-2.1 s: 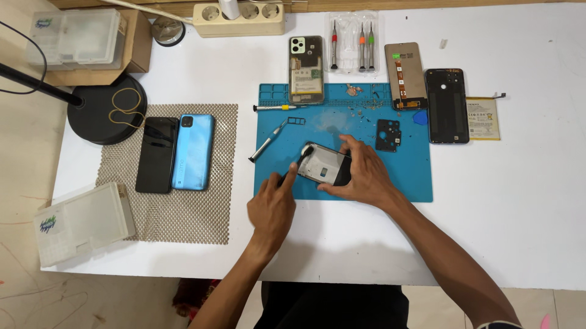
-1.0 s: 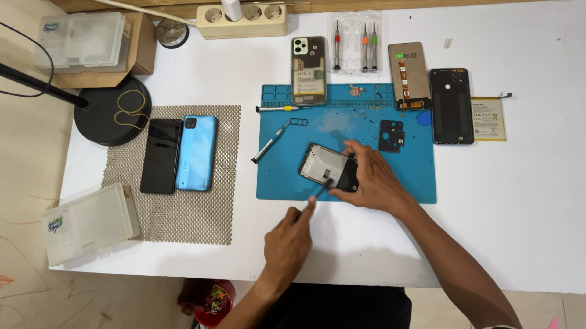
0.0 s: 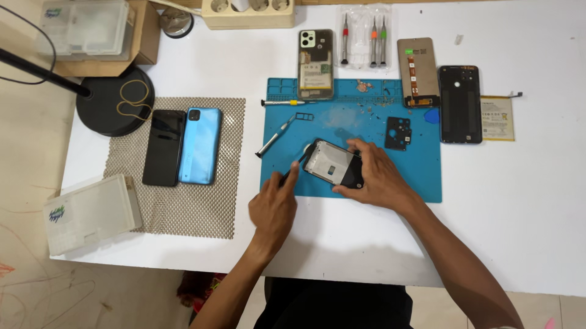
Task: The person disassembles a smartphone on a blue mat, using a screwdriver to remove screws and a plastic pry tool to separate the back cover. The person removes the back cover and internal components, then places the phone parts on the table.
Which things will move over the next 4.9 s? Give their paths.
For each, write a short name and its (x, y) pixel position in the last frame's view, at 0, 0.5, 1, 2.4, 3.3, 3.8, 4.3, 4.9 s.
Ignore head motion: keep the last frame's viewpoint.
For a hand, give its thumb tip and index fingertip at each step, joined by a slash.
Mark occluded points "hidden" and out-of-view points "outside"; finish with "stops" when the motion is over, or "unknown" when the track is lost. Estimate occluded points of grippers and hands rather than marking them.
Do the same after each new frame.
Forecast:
black cleaning toothbrush: (288, 173) (293, 157) (294, 161) (309, 175) (305, 201) (296, 202) (294, 201) (325, 195)
left hand: (282, 188)/(293, 161) (289, 168)/(300, 145) (290, 168)/(300, 145) (303, 188)/(314, 162) (299, 214)/(308, 184) (296, 226)/(297, 196) (296, 218)/(296, 188) (325, 209)/(332, 180)
right hand: (336, 194)/(351, 142) (337, 194)/(352, 142) (336, 194)/(351, 142) (336, 195)/(352, 142) (351, 210)/(363, 154) (367, 216)/(371, 163) (366, 208)/(366, 148) (361, 201)/(369, 133)

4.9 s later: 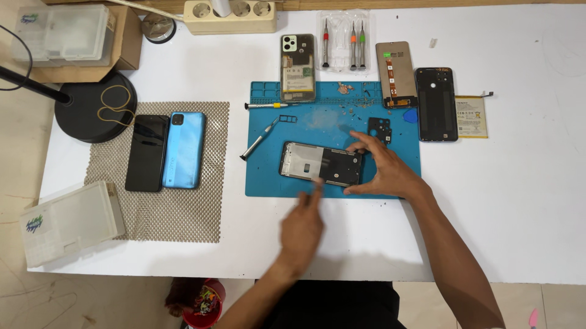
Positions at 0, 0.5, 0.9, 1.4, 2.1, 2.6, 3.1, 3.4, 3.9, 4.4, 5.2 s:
black cleaning toothbrush: (312, 194) (293, 182) (318, 182) (322, 168) (313, 178) (312, 170) (330, 178) (326, 170) (321, 180) (312, 178) (300, 191)
left hand: (312, 208)/(319, 178) (291, 196)/(294, 165) (312, 188)/(330, 173) (319, 175)/(332, 159) (309, 185)/(324, 164) (314, 180)/(323, 158) (326, 188)/(337, 166) (320, 177)/(332, 159) (321, 187)/(334, 174) (313, 184)/(326, 171) (300, 205)/(308, 188)
right hand: (347, 198)/(352, 131) (353, 199)/(355, 130) (353, 197)/(358, 125) (351, 196)/(374, 115) (351, 194)/(379, 112) (350, 194)/(378, 113) (351, 193)/(378, 112) (349, 193)/(375, 111) (351, 194)/(375, 114) (351, 193)/(374, 115) (353, 196)/(358, 125)

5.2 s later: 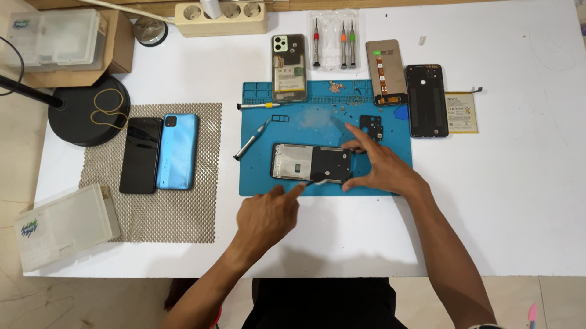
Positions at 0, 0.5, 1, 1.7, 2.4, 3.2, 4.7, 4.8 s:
silver and black phone chassis: (311, 163) (309, 162) (309, 163) (308, 164) (310, 163) (329, 136) stops
black cleaning toothbrush: (292, 191) (285, 190) (316, 195) (274, 183) (304, 205) (284, 151) (328, 175) (328, 162)
left hand: (292, 204)/(300, 188) (286, 199)/(292, 177) (314, 206)/(324, 185) (273, 191)/(277, 170) (303, 217)/(310, 188) (284, 154)/(294, 156) (325, 184)/(328, 175) (327, 171)/(332, 159)
right hand: (344, 195)/(348, 124) (344, 194)/(342, 130) (346, 191)/(337, 139) (345, 191)/(339, 160) (340, 194)/(342, 142) (349, 174)/(353, 138) (353, 166)/(369, 118) (350, 167)/(366, 120)

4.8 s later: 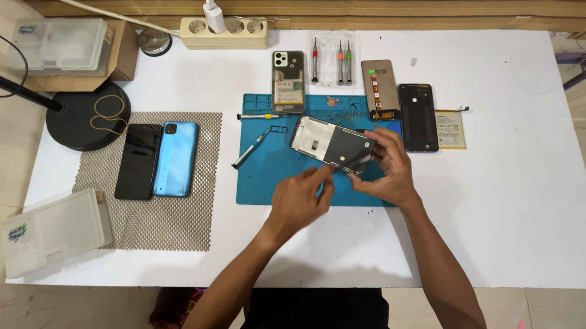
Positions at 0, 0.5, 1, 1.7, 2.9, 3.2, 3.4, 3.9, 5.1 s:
silver and black phone chassis: (332, 144) (330, 147) (334, 147) (336, 145) (344, 144) stops
black cleaning toothbrush: (328, 172) (334, 158) (327, 169) (312, 175) (304, 170) (297, 151) (297, 148) (301, 139) (289, 147)
left hand: (327, 181)/(332, 169) (330, 170)/(332, 151) (331, 179)/(336, 159) (305, 179)/(305, 180) (305, 178)/(303, 167) (301, 159)/(301, 145) (302, 154)/(301, 141) (301, 148)/(302, 134) (292, 154)/(295, 139)
right hand: (349, 178)/(365, 133) (349, 180)/(392, 123) (350, 179)/(393, 125) (349, 180)/(368, 137) (357, 173)/(376, 134) (358, 173)/(377, 133) (359, 172)/(378, 133) (358, 173)/(375, 134) (360, 171)/(377, 138)

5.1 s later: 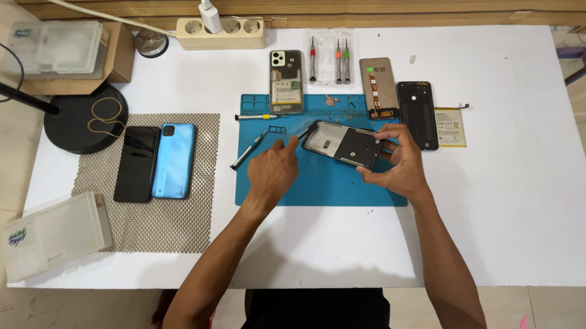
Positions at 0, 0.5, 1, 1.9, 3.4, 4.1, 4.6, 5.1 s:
black cleaning toothbrush: (287, 147) (292, 145) (289, 142) (277, 154) (285, 180) (293, 185) (310, 194) (285, 152)
left hand: (289, 154)/(292, 139) (292, 150)/(296, 135) (290, 147)/(295, 134) (277, 163)/(280, 150) (285, 189)/(286, 173) (297, 192)/(298, 172) (308, 204)/(311, 185) (287, 161)/(287, 145)
right hand: (358, 170)/(374, 137) (357, 170)/(376, 137) (357, 169)/(376, 138) (356, 173)/(373, 139) (354, 187)/(365, 148) (352, 187)/(364, 147) (353, 185)/(365, 146) (352, 182)/(367, 142)

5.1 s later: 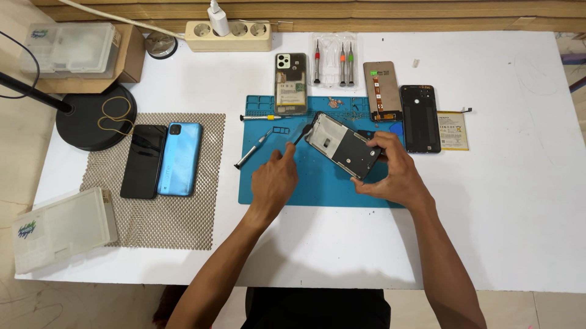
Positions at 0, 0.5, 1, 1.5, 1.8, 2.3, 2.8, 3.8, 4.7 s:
silver and black phone chassis: (343, 146) (341, 148) (340, 149) (340, 151) (340, 151) (348, 144) (328, 151) (317, 175) (318, 175)
black cleaning toothbrush: (287, 153) (326, 171) (302, 172) (280, 161) (285, 155) (238, 185) (235, 187) stops
left hand: (288, 161)/(289, 146) (331, 176)/(335, 154) (304, 180)/(305, 161) (282, 169)/(281, 153) (288, 163)/(288, 146) (238, 195)/(237, 180) (236, 192)/(235, 178) (311, 202)/(311, 158) (314, 199)/(310, 158)
right hand: (353, 183)/(368, 143) (354, 184)/(383, 122) (355, 183)/(378, 123) (355, 185)/(371, 129) (354, 183)/(370, 130) (365, 165)/(382, 132) (368, 146)/(364, 151) (359, 150)/(356, 175) (378, 142)/(372, 147)

